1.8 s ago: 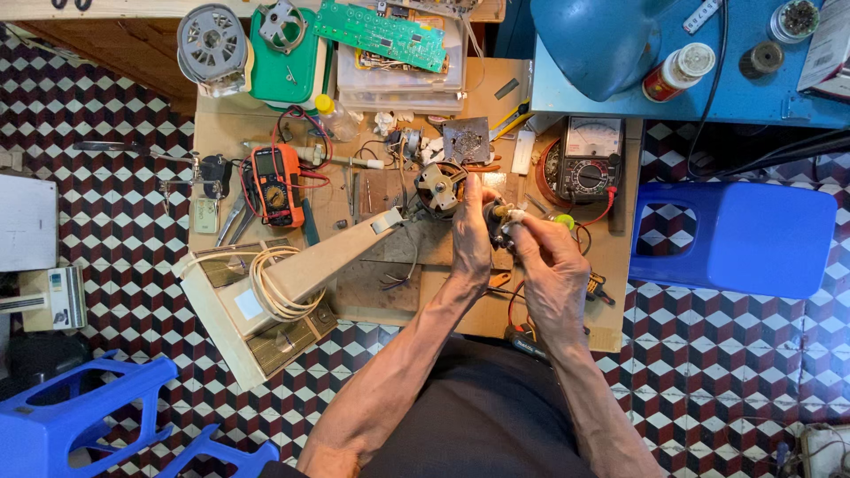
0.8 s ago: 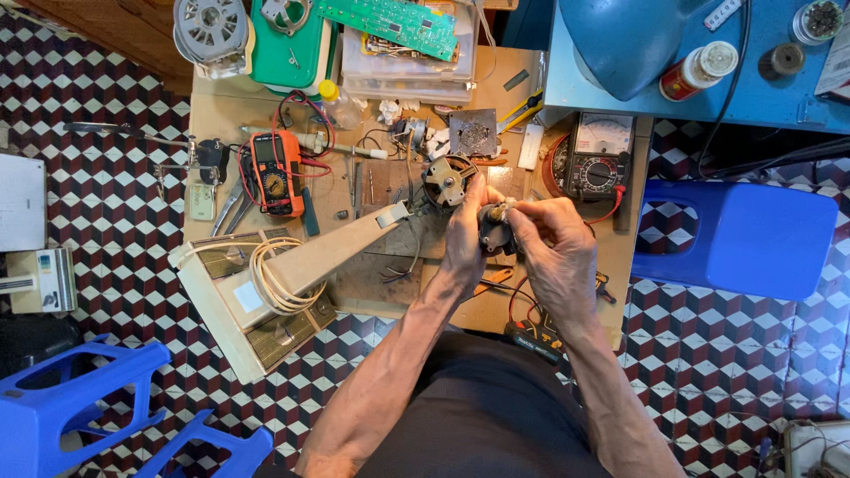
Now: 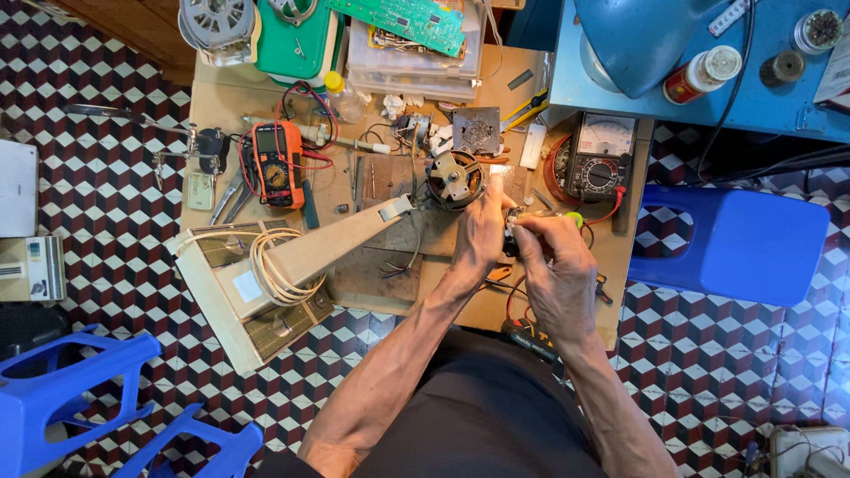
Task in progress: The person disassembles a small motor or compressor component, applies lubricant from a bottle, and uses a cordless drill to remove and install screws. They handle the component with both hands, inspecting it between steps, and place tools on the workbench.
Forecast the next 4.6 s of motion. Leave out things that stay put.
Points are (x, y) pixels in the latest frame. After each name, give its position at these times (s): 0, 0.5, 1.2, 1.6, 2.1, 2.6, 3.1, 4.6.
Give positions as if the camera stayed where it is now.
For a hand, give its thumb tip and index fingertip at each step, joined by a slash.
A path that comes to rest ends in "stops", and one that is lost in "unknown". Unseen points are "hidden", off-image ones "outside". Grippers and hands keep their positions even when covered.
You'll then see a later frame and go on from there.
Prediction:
small metal fan gearbox with plastic shaft: (510, 234) (515, 227) (508, 229) (494, 216) (489, 216) (497, 226) (458, 248) (449, 246)
crumpled white tissue: (513, 222) (517, 223) (518, 246) (550, 223) (518, 234) (509, 217) (534, 224) hidden
left hand: (487, 177)/(511, 210) (499, 168)/(515, 210) (495, 175)/(516, 216) (473, 165)/(501, 190) (455, 173)/(488, 197) (466, 184)/(487, 210) (428, 213)/(460, 231) (431, 228)/(467, 232)
right hand: (519, 233)/(522, 223) (522, 233)/(526, 215) (529, 257)/(521, 241) (556, 239)/(558, 219) (503, 233)/(511, 222) (511, 222)/(515, 224) (552, 213)/(544, 217) (457, 271)/(455, 268)

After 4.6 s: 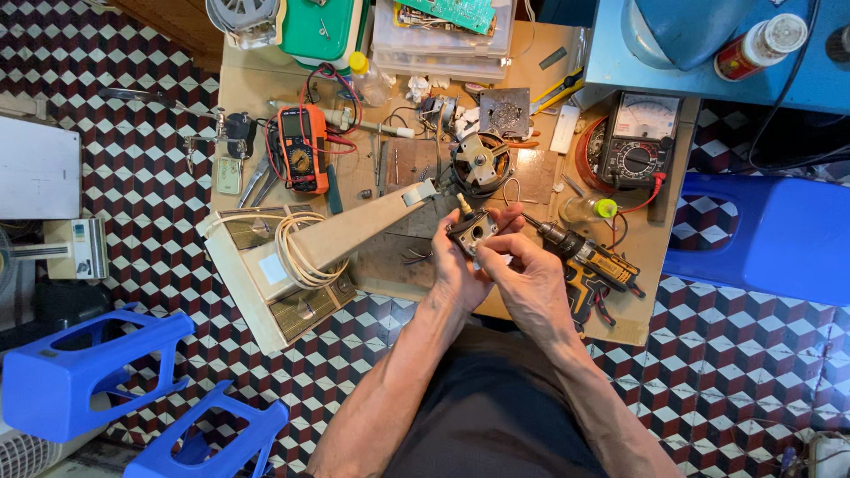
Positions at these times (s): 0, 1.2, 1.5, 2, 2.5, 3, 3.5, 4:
small metal fan gearbox with plastic shaft: (473, 231) (499, 250) (528, 203) (460, 85) (474, 85) (471, 92) stops
yellow and black cordless drill: (591, 270) (620, 309) (756, 333) (665, 260) (646, 231) (641, 215) (644, 200) (638, 195)
left hand: (455, 212)/(492, 216) (482, 222)/(495, 219) (502, 178)/(497, 209) (429, 72)/(458, 77) (450, 53)/(473, 71) stops
right hand: (482, 255)/(480, 252) (594, 330)/(599, 330) (717, 350)/(728, 313) (622, 282)/(630, 259) (598, 251)/(613, 230) (590, 232)/(602, 215) (593, 223)/(609, 204) (591, 217)/(605, 198)

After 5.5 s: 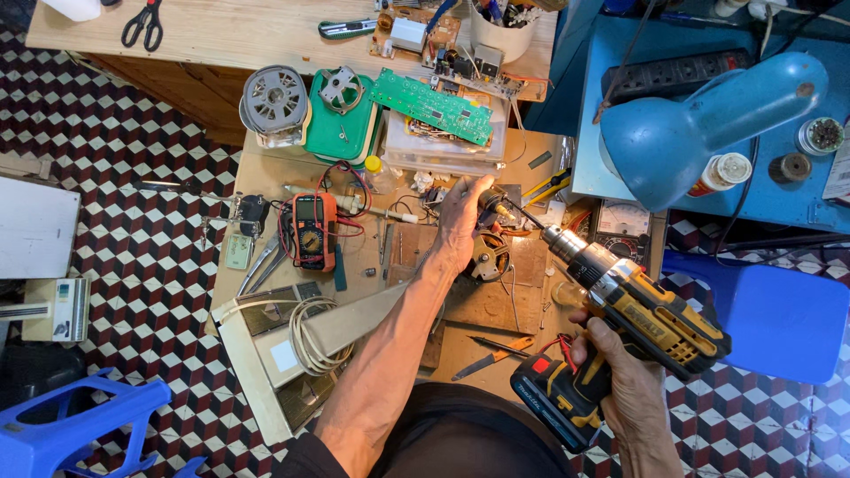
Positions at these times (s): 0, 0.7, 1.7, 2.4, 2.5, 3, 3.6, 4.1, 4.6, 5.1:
small metal fan gearbox with plastic shaft: (494, 206) (495, 218) (481, 196) (480, 199) (481, 199) (458, 187) (440, 173) (438, 179) stops
yellow and black cordless drill: (630, 311) (628, 316) (616, 316) (601, 323) (594, 328) (597, 293) (583, 282) (582, 277) (578, 275) (655, 328)
left hand: (487, 179)/(483, 194) (490, 185)/(487, 196) (470, 173)/(479, 183) (465, 181)/(476, 192) (466, 182)/(475, 194) (428, 162)/(452, 172) (410, 151)/(435, 165) (407, 155)/(430, 167) (406, 157)/(429, 168) (422, 157)/(433, 162)
right hand: (597, 324)/(594, 305) (585, 329)/(585, 311) (573, 332)/(574, 308) (564, 361)/(562, 335) (563, 368)/(549, 345) (560, 311)/(557, 298) (556, 293)/(549, 289) (549, 291)/(537, 287) (542, 289)/(533, 281) (621, 346)/(619, 328)

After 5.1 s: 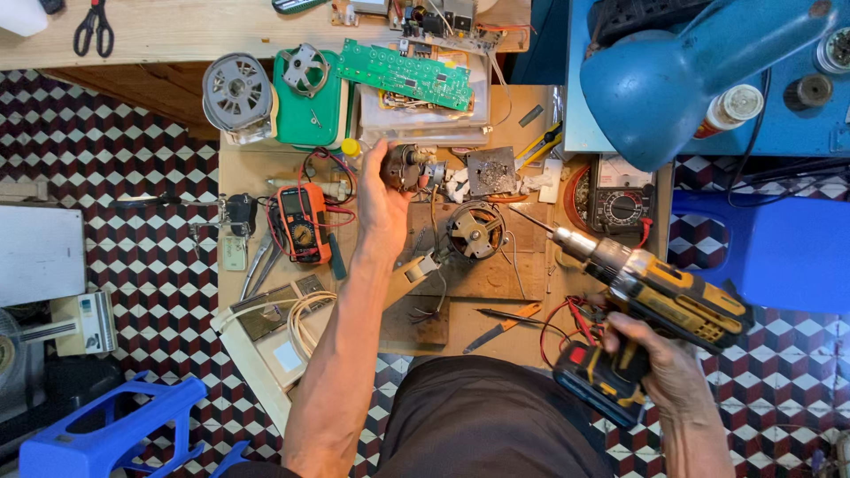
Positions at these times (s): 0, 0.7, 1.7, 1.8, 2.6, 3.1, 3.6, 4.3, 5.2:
small metal fan gearbox with plastic shaft: (402, 169) (498, 233) (495, 223) (495, 222) (506, 224) (516, 228) (530, 232) (527, 231) (517, 250)
yellow and black cordless drill: (651, 295) (587, 303) (565, 358) stops
left hand: (378, 145)/(393, 147) (514, 249)/(486, 214) (492, 228)/(469, 209) (493, 229)/(469, 205) (505, 235)/(491, 208) (515, 240)/(493, 211) (490, 225)/(504, 215) (490, 225)/(501, 230) (487, 240)/(492, 230)
right hand: (615, 320)/(613, 299) (575, 318)/(570, 320) (536, 260)/(528, 251) (535, 257)/(526, 250) (546, 239)/(529, 250) (524, 257)/(540, 214) (528, 256)/(538, 213) (514, 260)/(546, 205) (540, 245)/(517, 241)

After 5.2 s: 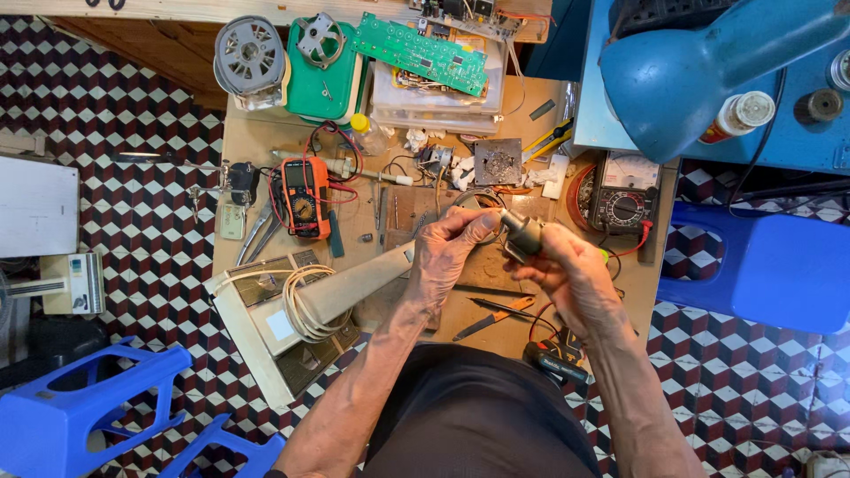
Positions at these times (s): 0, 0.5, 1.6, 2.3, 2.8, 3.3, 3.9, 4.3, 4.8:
small metal fan gearbox with plastic shaft: (523, 235) (528, 230) (538, 261) (507, 239) (520, 229) (538, 233) (533, 234) (532, 234) (527, 229)
clear oil bottle with green nozzle cap: (599, 256) (599, 256) (599, 256) (599, 256) (579, 265) (775, 268) (715, 287) (702, 279) (690, 272)
left hand: (495, 222)/(500, 213) (489, 227)/(493, 221) (527, 268)/(531, 246) (511, 239)/(514, 240) (533, 231)/(519, 224) (559, 250)/(539, 217) (554, 258)/(530, 202) (553, 257)/(534, 200) (550, 251)/(528, 217)
right hand: (548, 231)/(523, 228) (525, 246)/(538, 213) (568, 267)/(546, 249) (582, 288)/(573, 267) (593, 241)/(567, 248) (704, 267)/(698, 236) (622, 267)/(660, 244) (614, 260)/(655, 235) (606, 257)/(646, 233)

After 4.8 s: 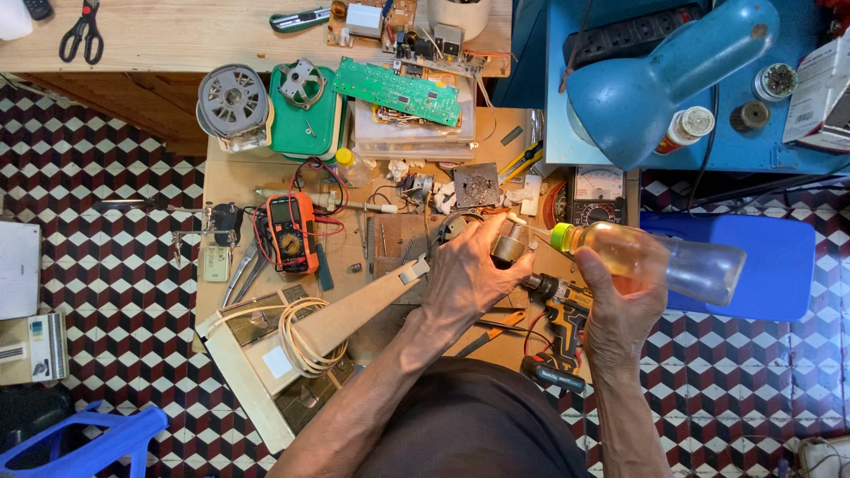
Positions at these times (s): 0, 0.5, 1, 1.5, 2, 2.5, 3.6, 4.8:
small metal fan gearbox with plastic shaft: (509, 240) (507, 240) (497, 234) (493, 244) (492, 239) (489, 234) (460, 221) (511, 209)
clear oil bottle with green nozzle cap: (653, 260) (657, 261) (700, 271) (652, 254) (650, 257) (659, 259) (651, 268) (714, 244)
left hand: (532, 259)/(509, 230) (532, 260)/(507, 216) (513, 255)/(500, 216) (508, 260)/(496, 225) (507, 259)/(497, 224) (499, 253)/(491, 215) (434, 212)/(478, 226) (495, 208)/(538, 215)
right hand: (582, 259)/(614, 235) (588, 258)/(618, 236) (638, 264)/(649, 242) (596, 251)/(605, 229) (589, 260)/(598, 241) (604, 259)/(614, 237) (603, 265)/(606, 239) (619, 253)/(642, 236)

